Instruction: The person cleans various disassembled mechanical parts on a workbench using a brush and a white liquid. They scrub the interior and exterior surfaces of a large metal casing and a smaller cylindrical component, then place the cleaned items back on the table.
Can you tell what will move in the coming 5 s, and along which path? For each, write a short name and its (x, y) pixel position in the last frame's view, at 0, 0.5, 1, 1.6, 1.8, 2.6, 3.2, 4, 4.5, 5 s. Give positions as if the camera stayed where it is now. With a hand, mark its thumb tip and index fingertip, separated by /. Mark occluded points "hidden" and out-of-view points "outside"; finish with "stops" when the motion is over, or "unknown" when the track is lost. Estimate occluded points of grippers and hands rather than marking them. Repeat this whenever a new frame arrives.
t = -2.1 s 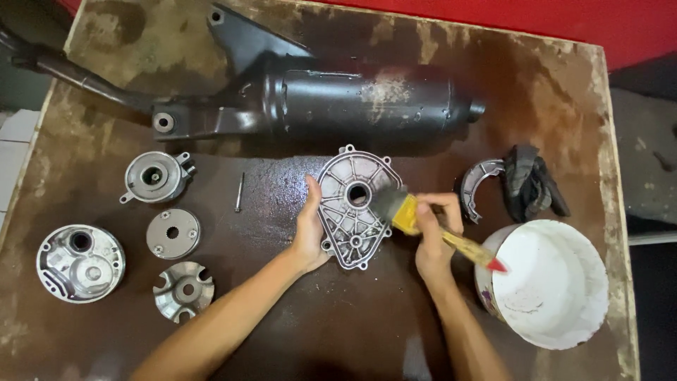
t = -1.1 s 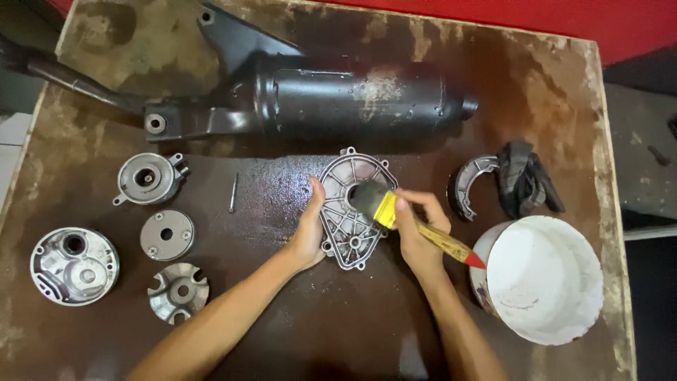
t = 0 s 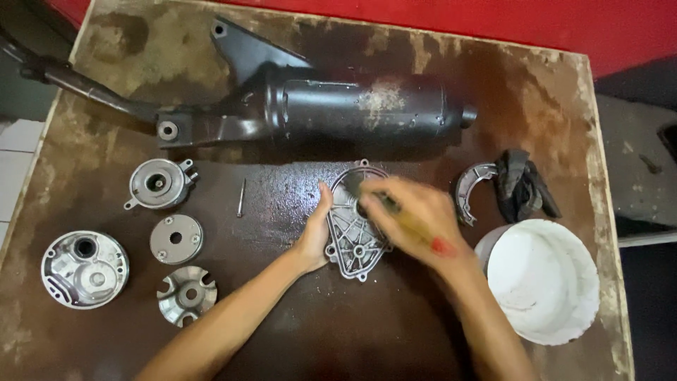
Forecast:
yellow brush with red tip: (402, 215) (403, 214) (409, 211) (412, 213) (420, 212) (403, 209) (396, 224) (414, 215) (420, 206) (404, 217)
left hand: (321, 184)/(366, 197) (314, 181)/(358, 182) (316, 183)/(355, 184) (315, 182)/(363, 184) (315, 183)/(360, 184) (312, 181)/(356, 182) (316, 187)/(352, 185) (324, 186)/(368, 194) (325, 187)/(368, 194) (326, 187)/(363, 189)
right hand: (367, 199)/(365, 185) (367, 208)/(365, 190) (368, 201)/(368, 183) (380, 194)/(380, 170) (381, 199)/(382, 179) (370, 190)/(371, 168) (364, 204)/(360, 184) (377, 195)/(374, 181) (378, 194)/(375, 184) (364, 202)/(358, 187)

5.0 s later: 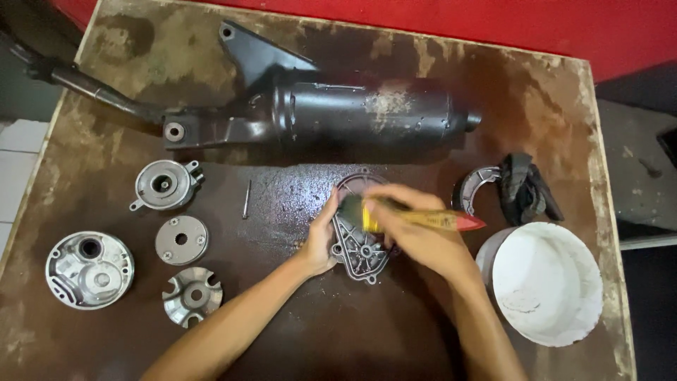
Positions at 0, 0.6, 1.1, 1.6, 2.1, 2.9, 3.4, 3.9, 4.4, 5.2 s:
large ribbed metal casing: (364, 226) (361, 215) (357, 208) stops
yellow brush with red tip: (409, 218) (416, 217) (429, 227) (431, 239) (436, 232) (433, 231) (430, 231) (430, 231) (426, 236) (419, 239)
left hand: (331, 188)/(367, 190) (320, 181)/(358, 183) (311, 179)/(357, 181) (309, 181)/(354, 179) (311, 185)/(351, 179) (312, 183)/(355, 178) (313, 185)/(322, 186) (311, 183)/(350, 179) (310, 182)/(351, 180) (311, 185)/(316, 185)
right hand: (371, 203)/(364, 189) (378, 202)/(372, 184) (396, 212)/(392, 196) (396, 225)/(389, 211) (401, 213)/(397, 205) (398, 212)/(396, 205) (394, 216)/(390, 208) (392, 213)/(387, 202) (384, 219)/(379, 208) (381, 222)/(376, 209)

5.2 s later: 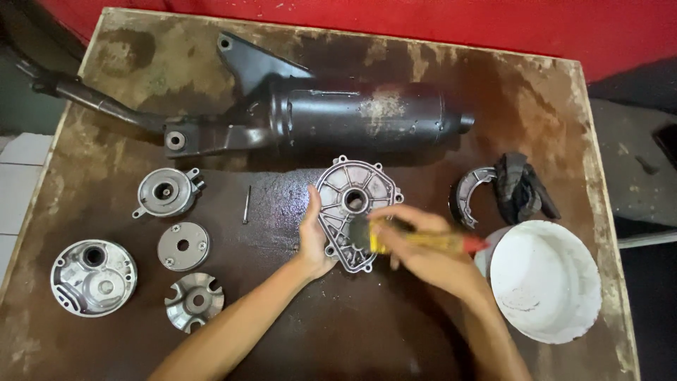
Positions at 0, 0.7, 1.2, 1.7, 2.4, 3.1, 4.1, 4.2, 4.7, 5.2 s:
yellow brush with red tip: (416, 239) (421, 229) (417, 226) (419, 225) (414, 225) (420, 225) (592, 291) (588, 293) (438, 258) (430, 251)
left hand: (309, 189)/(315, 190) (312, 185)/(352, 182) (311, 185)/(347, 184) (313, 186)/(350, 183) (310, 185)/(349, 185) (316, 187)/(353, 186) (316, 187)/(351, 181) (321, 188)/(356, 177) (317, 189)/(351, 184) (310, 185)/(349, 181)
right hand: (378, 224)/(373, 211) (388, 209)/(384, 199) (382, 211)/(378, 199) (383, 208)/(378, 196) (381, 209)/(376, 198) (381, 206)/(374, 195) (559, 277)/(550, 272) (553, 282)/(547, 277) (400, 237)/(394, 225) (394, 235)/(386, 225)

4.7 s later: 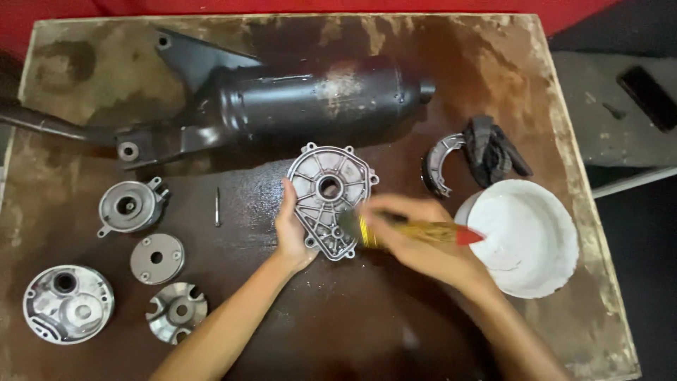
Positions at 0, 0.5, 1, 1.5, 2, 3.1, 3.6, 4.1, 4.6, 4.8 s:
yellow brush with red tip: (407, 230) (400, 224) (398, 225) (397, 220) (397, 219) (397, 205) (402, 203) (385, 197) (360, 193) (367, 180)
left hand: (281, 179)/(319, 168) (274, 176)/(316, 166) (279, 176)/(323, 170) (277, 175)/(324, 168) (278, 179)/(321, 169) (276, 176)/(321, 168) (277, 177)/(327, 171) (282, 178)/(329, 171) (285, 182)/(334, 178) (283, 180)/(335, 179)
right hand: (367, 214)/(362, 204) (362, 213)/(354, 205) (360, 215)/(351, 211) (362, 208)/(351, 199) (363, 205)/(366, 195) (361, 196)/(370, 197) (367, 179)/(378, 181) (348, 175)/(359, 176) (328, 168)/(340, 166) (334, 161)/(347, 159)

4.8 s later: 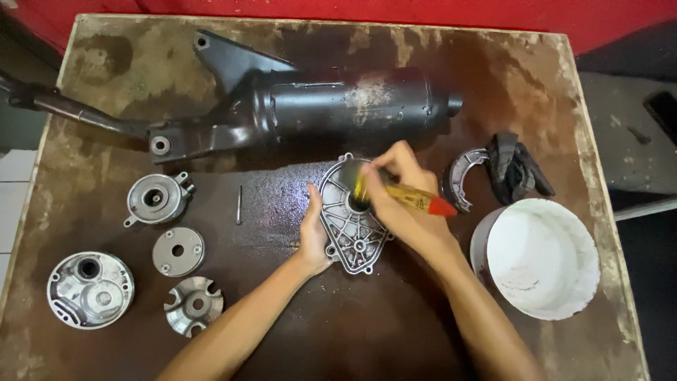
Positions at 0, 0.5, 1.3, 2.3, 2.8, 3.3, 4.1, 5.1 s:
large ribbed metal casing: (353, 214) (353, 210) (350, 208) (353, 210) (351, 209) (351, 208) (296, 213) (18, 197)
yellow brush with red tip: (395, 193) (411, 210) (424, 238) (433, 224) (436, 213) (436, 206) (416, 208) (59, 160)
left hand: (308, 185)/(358, 188) (306, 188)/(313, 186) (301, 180)/(348, 175) (305, 183)/(349, 178) (302, 183)/(347, 178) (302, 182)/(345, 179) (270, 187)/(299, 176) outside/(8, 176)
right hand: (364, 171)/(376, 170) (378, 194)/(388, 192) (391, 214)/(398, 212) (397, 198)/(407, 199) (402, 190)/(415, 188) (395, 187)/(405, 189) (379, 185)/(382, 179) (66, 170)/(79, 164)

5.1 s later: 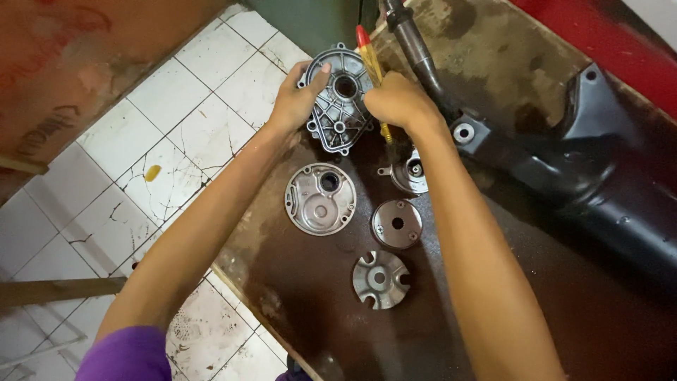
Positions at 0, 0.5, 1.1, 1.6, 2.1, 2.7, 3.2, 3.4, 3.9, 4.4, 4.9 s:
large ribbed metal casing: (338, 98) (344, 111) (426, 149) stops
yellow brush with red tip: (377, 87) (381, 85) outside outside outside outside outside outside outside outside outside
round silver housing with offset hole: (320, 199) (320, 199) (360, 202) outside (657, 364) (618, 334) (613, 333) (616, 332) (614, 332) (618, 344) (621, 351)
left hand: (328, 66)/(324, 68) (335, 96)/(313, 86) (368, 204)/(345, 183) (656, 352)/(648, 349) (637, 305)/outside (614, 292)/(648, 293) (602, 289)/(638, 291) (605, 287)/(642, 287) (601, 284)/(639, 288) (608, 298)/(645, 305) (616, 307)/(643, 313)
right hand: (380, 100)/(379, 97) (378, 99)/(386, 98) outside outside outside (637, 367)/(633, 364) (656, 372)/(648, 369) (639, 377)/(635, 373) (659, 375)/(653, 372) outside outside

